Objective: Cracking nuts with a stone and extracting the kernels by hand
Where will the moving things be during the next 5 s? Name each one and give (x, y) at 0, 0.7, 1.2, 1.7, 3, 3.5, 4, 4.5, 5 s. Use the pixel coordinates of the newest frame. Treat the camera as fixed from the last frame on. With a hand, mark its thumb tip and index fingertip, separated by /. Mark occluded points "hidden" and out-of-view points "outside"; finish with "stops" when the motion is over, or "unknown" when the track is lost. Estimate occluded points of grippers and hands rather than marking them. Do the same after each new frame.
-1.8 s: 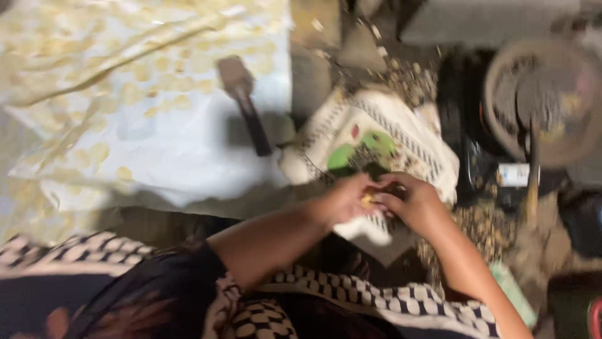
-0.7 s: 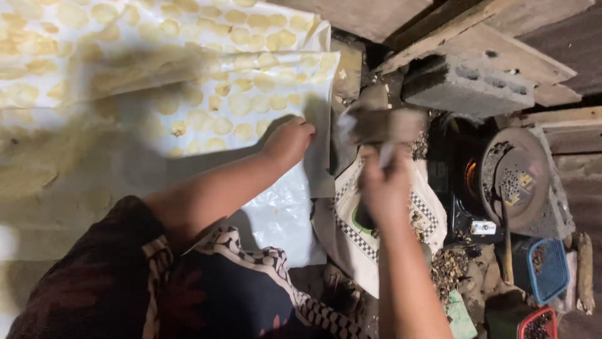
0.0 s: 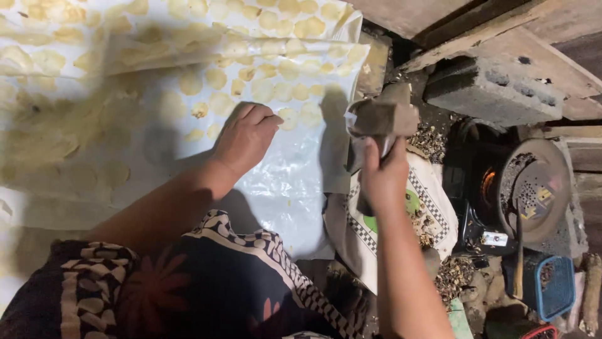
metal hammer with dark handle: (381, 132) (336, 152) (336, 149) (455, 154) (389, 122) (335, 136) (358, 123) (319, 143) (319, 139)
left hand: (278, 126)/(278, 124) (289, 136)/(294, 116) (278, 123)/(276, 124) (297, 130)/(296, 128) (302, 121)/(305, 113) (266, 121)/(267, 116) (290, 134)/(297, 118) (266, 123)/(265, 100) (266, 120)/(264, 117)
right hand: (358, 144)/(381, 145) (321, 163)/(344, 162) (324, 160)/(344, 156) (428, 193)/(443, 192) (369, 133)/(375, 144) (326, 145)/(344, 146) (331, 137)/(348, 153) (309, 157)/(333, 152) (308, 151)/(328, 149)

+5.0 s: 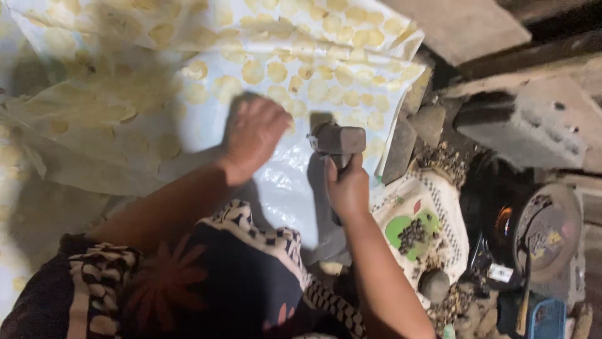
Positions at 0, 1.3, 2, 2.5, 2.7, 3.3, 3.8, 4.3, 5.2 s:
metal hammer with dark handle: (340, 149) (353, 137) (326, 136) (322, 129) (338, 140) (308, 213) (320, 190) (326, 180) (326, 180)
perforated skimmer with wooden handle: (530, 252) (530, 252) (530, 252) (530, 252) (530, 252) (530, 252) (530, 252) (520, 283) (540, 284)
left hand: (290, 125)/(290, 122) (290, 140)/(295, 127) (266, 118)/(270, 105) (262, 118)/(269, 105) (262, 118)/(270, 105) (273, 43)/(289, 65) (251, 23)/(265, 20) unknown
right hand: (327, 160)/(345, 160) (334, 152)/(347, 158) (316, 152)/(335, 153) (311, 148)/(332, 146) (320, 157)/(334, 163) (301, 232)/(308, 221) (314, 214)/(326, 199) (467, 297)/(473, 296) (483, 309)/(498, 301)

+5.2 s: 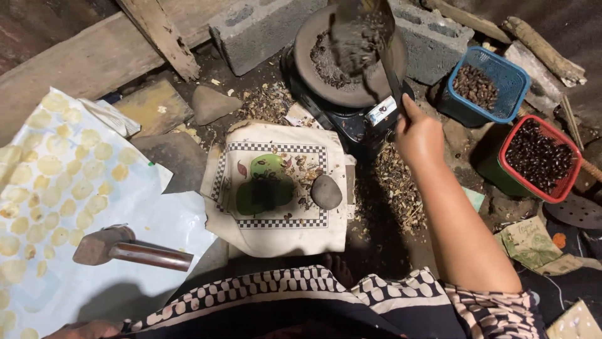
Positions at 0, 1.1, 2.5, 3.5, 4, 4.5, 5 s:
perforated skimmer with wooden handle: (384, 52) (383, 55) (345, 58) stops
round grey stone: (325, 192) (325, 192) (277, 164) (262, 171) (272, 173) (268, 156) (267, 159)
left hand: (79, 333)/(74, 315) outside (252, 197)/(246, 162) (265, 175)/(265, 166) (270, 173)/(266, 169) (259, 170)/(257, 164) (269, 173)/(264, 165)
right hand: (403, 122)/(404, 99) (408, 113)/(410, 95) (282, 169)/(278, 160) (268, 175)/(275, 153) (277, 180)/(279, 162) (274, 161)/(276, 143) (276, 168)/(277, 148)

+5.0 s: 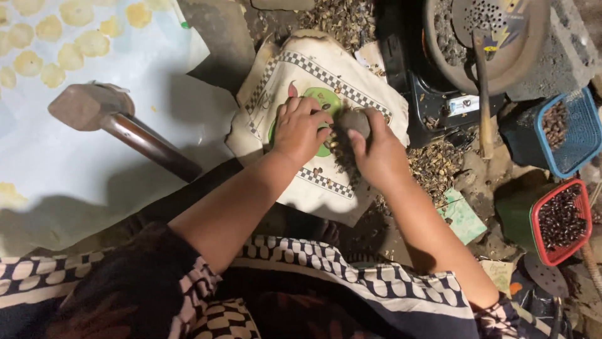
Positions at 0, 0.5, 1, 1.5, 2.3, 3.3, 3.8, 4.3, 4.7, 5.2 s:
round grey stone: (354, 125) (350, 122) (347, 132) (349, 81) (361, 112) (354, 118) (355, 140) (357, 121) (344, 125) (351, 111)
left hand: (327, 131)/(328, 119) (317, 123)/(323, 116) (316, 124)/(321, 113) (314, 125)/(322, 115) (328, 126)/(327, 119) (323, 123)/(325, 112) (331, 127)/(329, 119) (322, 117)/(324, 108) (321, 122)/(323, 109) (318, 116)/(319, 111)
right hand: (350, 137)/(361, 114) (347, 130)/(358, 113) (349, 144)/(356, 122) (349, 89)/(365, 65) (354, 117)/(368, 96) (347, 124)/(359, 105) (348, 147)/(359, 128) (353, 127)/(366, 106) (342, 138)/(351, 113) (347, 116)/(358, 101)

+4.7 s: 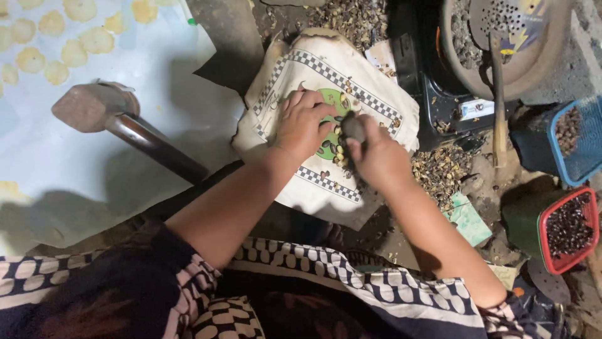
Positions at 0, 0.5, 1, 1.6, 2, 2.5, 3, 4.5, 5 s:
round grey stone: (354, 129) (362, 115) (351, 124) (353, 118) (403, 114) (421, 130) stops
left hand: (331, 125)/(333, 113) (328, 120)/(329, 115) (328, 119)/(330, 113) (322, 116)/(333, 110) (323, 115)/(329, 112) (335, 130)/(336, 134) (333, 138)/(339, 135) (340, 123)/(339, 123) (331, 99)/(331, 112)
right hand: (351, 143)/(362, 117) (357, 121)/(369, 105) (349, 136)/(357, 112) (344, 125)/(361, 110) (381, 134)/(394, 102) (347, 159)/(353, 152) (346, 145)/(353, 140) (367, 143)/(361, 140) (354, 177)/(353, 169)

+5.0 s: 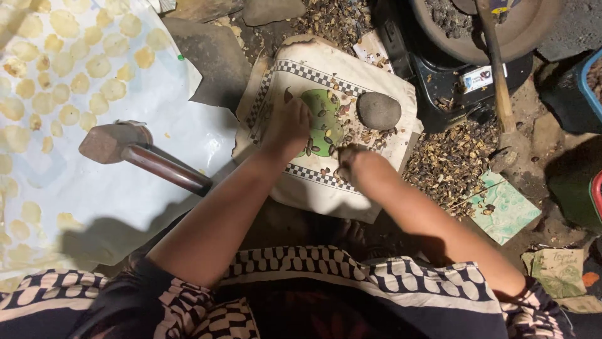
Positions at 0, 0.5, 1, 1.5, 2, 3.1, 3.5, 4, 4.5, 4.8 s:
metal hammer with dark handle: (137, 155) (137, 155) (137, 155) (137, 155) (137, 155) (137, 155) (137, 155) (137, 155) (160, 150) (201, 123)
handful of pale yellow kernels: hidden hidden hidden (302, 141) (308, 137) (238, 113) (275, 131) hidden hidden hidden
left hand: (302, 102)/(307, 114) (306, 116)/(308, 131) (305, 116)/(315, 118) (308, 123)/(321, 121) (310, 121)/(325, 118) (262, 87)/(283, 35) (285, 98)/(294, 99) (194, 32)/(223, 46) (95, 95)/(112, 103) (211, 92)/(211, 82)
right hand: (343, 170)/(341, 162) (334, 132)/(332, 127) (330, 112)/(330, 107) (354, 127)/(358, 126) (337, 138)/(335, 132) (351, 125)/(347, 119) (330, 114)/(331, 108) (362, 85)/(353, 73) (198, 156)/(217, 142) (234, 130)/(260, 126)

